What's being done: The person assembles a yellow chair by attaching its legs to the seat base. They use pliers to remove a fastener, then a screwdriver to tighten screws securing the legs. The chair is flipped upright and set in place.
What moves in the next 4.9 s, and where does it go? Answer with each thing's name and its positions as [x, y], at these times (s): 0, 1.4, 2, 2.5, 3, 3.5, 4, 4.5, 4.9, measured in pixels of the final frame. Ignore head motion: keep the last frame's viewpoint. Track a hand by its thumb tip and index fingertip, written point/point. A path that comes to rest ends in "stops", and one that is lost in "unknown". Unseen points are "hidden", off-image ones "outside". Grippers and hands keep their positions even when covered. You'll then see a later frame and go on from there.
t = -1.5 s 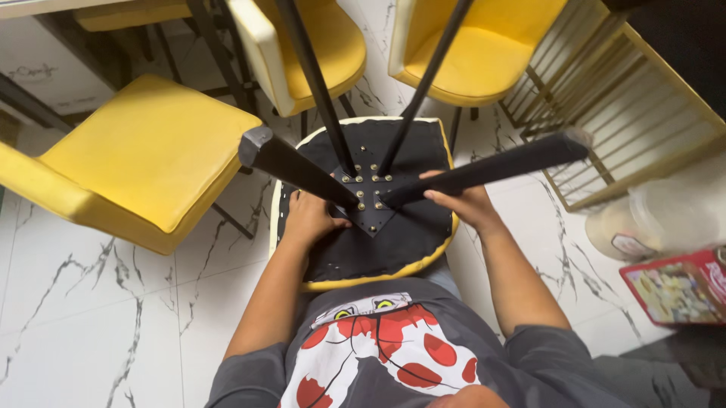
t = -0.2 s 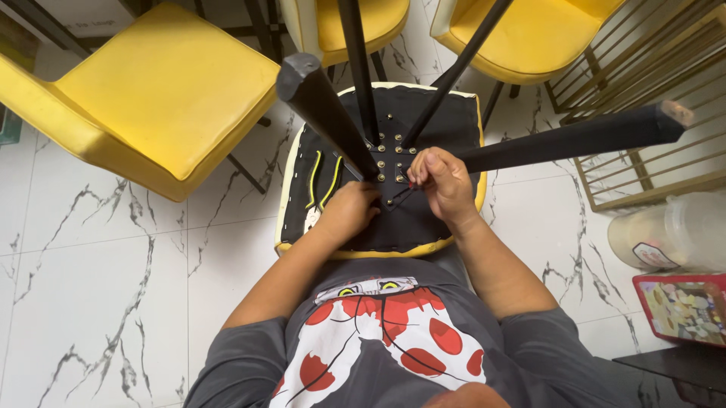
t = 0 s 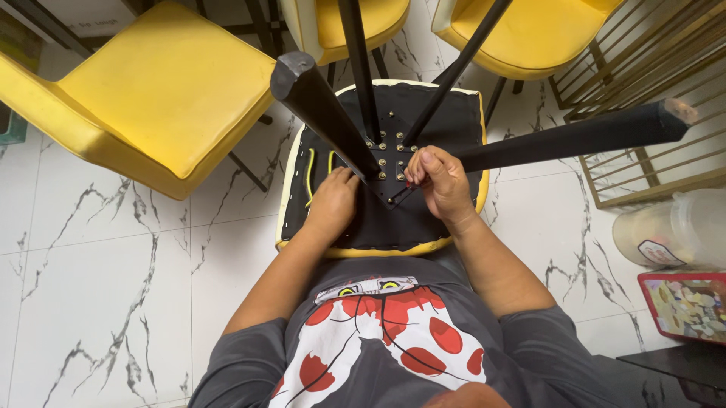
red-handled screwdriver: [412, 184] [415, 167] [409, 172] [411, 173] [406, 172] [407, 169] [403, 168] [402, 166] [407, 162]
left hand: [351, 190]/[357, 174] [410, 182]/[412, 165] [412, 182]/[417, 169] [413, 182]/[416, 167] [412, 186]/[415, 169] [413, 187]/[415, 174] [405, 184]/[405, 168] [408, 184]/[408, 167] [401, 180]/[400, 158]
right hand: [425, 153]/[423, 178] [405, 179]/[417, 155] [409, 182]/[409, 165] [410, 174]/[423, 154] [403, 176]/[427, 169] [401, 164]/[422, 162] [395, 172]/[418, 164] [392, 170]/[416, 161] [390, 162]/[418, 156]

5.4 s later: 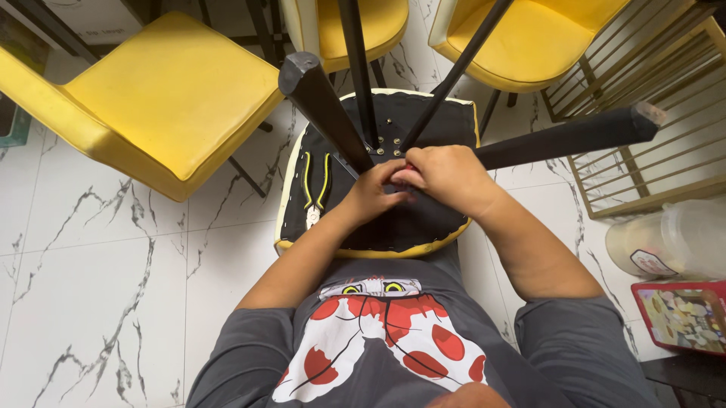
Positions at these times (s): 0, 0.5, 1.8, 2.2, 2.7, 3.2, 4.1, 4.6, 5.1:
red-handled screwdriver: [407, 171] [407, 174] [401, 184] [402, 180] [403, 176] [394, 193] [395, 194] [398, 183] [392, 184]
left hand: [407, 195]/[408, 171] [402, 192]/[407, 167] [403, 199]/[412, 185] [405, 195]/[404, 181] [404, 193]/[403, 175] [397, 206]/[404, 198] [396, 210]/[397, 204] [399, 200]/[403, 194] [392, 196]/[397, 191]
right hand: [398, 176]/[415, 170] [397, 182]/[416, 171] [403, 198]/[391, 176] [388, 182]/[408, 173] [391, 179]/[415, 170] [393, 211]/[387, 211] [396, 211]/[404, 214] [391, 169]/[393, 180] [387, 153]/[395, 178]

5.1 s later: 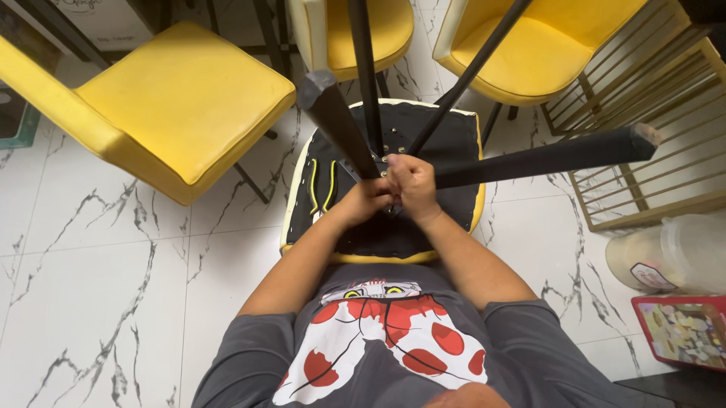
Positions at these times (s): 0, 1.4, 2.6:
red-handled screwdriver: [396, 189] [400, 190] [392, 104]
left hand: [395, 201]/[400, 196] [400, 205]/[404, 200] [359, 133]/[364, 129]
right hand: [392, 159]/[400, 183] [393, 167]/[409, 188] [370, 103]/[367, 105]

